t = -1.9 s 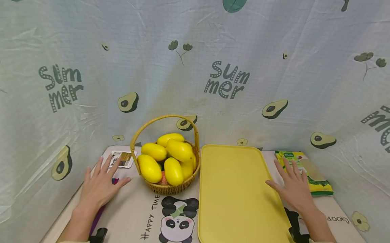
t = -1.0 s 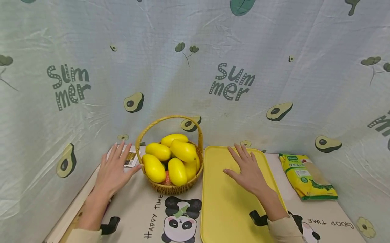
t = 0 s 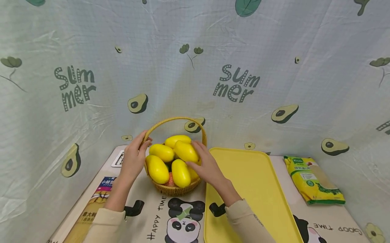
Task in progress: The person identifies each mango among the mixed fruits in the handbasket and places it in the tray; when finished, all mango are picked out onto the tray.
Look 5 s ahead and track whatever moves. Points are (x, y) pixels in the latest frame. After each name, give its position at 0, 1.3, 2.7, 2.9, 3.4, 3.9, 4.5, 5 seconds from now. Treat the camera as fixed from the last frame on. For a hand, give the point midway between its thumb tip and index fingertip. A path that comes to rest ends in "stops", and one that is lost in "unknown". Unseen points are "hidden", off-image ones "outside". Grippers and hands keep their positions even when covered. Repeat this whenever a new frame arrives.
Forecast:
yellow mango: (186, 152) (221, 152) (216, 157) stops
yellow mango: (181, 173) (181, 173) (181, 173) (181, 173) (181, 173) (180, 172) (177, 171) (197, 166)
right hand: (186, 151) (219, 154) (216, 155) (218, 154) (207, 153) (181, 169) (175, 170) (195, 164)

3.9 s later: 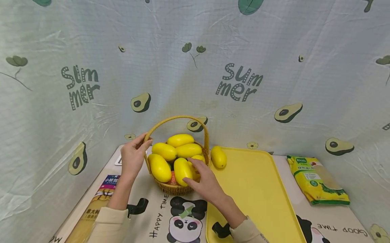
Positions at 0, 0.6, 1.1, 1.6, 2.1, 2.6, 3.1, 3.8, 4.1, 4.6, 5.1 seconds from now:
yellow mango: (183, 171) (180, 171) (199, 166) (230, 157) (240, 163) (233, 157) stops
right hand: (183, 169) (177, 169) (197, 164) (228, 156) (239, 160) (234, 154) (236, 154) (228, 151) (204, 155) (169, 166) (157, 166)

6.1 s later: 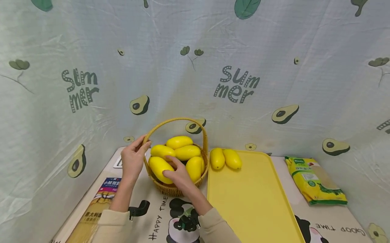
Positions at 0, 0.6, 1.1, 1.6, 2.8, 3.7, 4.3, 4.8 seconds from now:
yellow mango: (161, 169) (181, 165) (220, 159) (250, 164) (248, 160) stops
right hand: (161, 164) (181, 162) (219, 157) (250, 163) (249, 158) (229, 152) (198, 159) (185, 167)

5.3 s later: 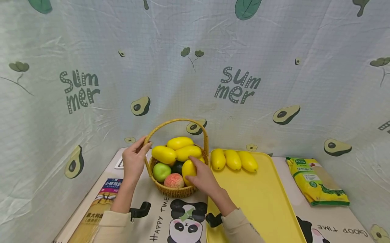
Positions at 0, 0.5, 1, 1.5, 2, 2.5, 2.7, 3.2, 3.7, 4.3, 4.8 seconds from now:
yellow mango: (190, 171) (194, 165) (219, 164) (237, 176) (251, 176) (268, 171) (268, 167) (266, 165) stops
right hand: (184, 166) (189, 160) (215, 159) (234, 171) (250, 171) (269, 168) (269, 165) (269, 165) (267, 161) (251, 157) (214, 160)

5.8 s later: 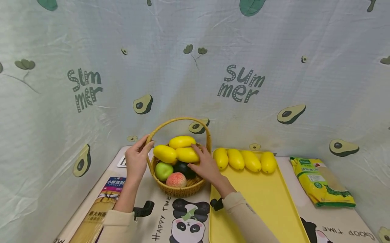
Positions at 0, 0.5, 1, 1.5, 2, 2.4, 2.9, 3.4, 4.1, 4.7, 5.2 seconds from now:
yellow mango: (188, 155) (192, 156) (202, 160) (224, 167) (229, 181) (225, 181) (221, 180) stops
right hand: (187, 155) (190, 155) (201, 159) (221, 167) (228, 180) (223, 181) (217, 181) (216, 175) (186, 160) (173, 153) (166, 152)

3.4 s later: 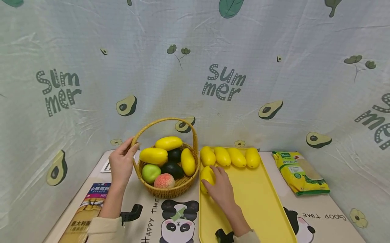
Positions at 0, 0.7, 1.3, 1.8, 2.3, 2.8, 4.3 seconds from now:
yellow mango: (154, 156) (154, 156) (154, 156) (152, 156) (155, 157) (162, 161) (219, 163)
right hand: (203, 173) (174, 161) (159, 155) (152, 154) (155, 155) (163, 160) (218, 163)

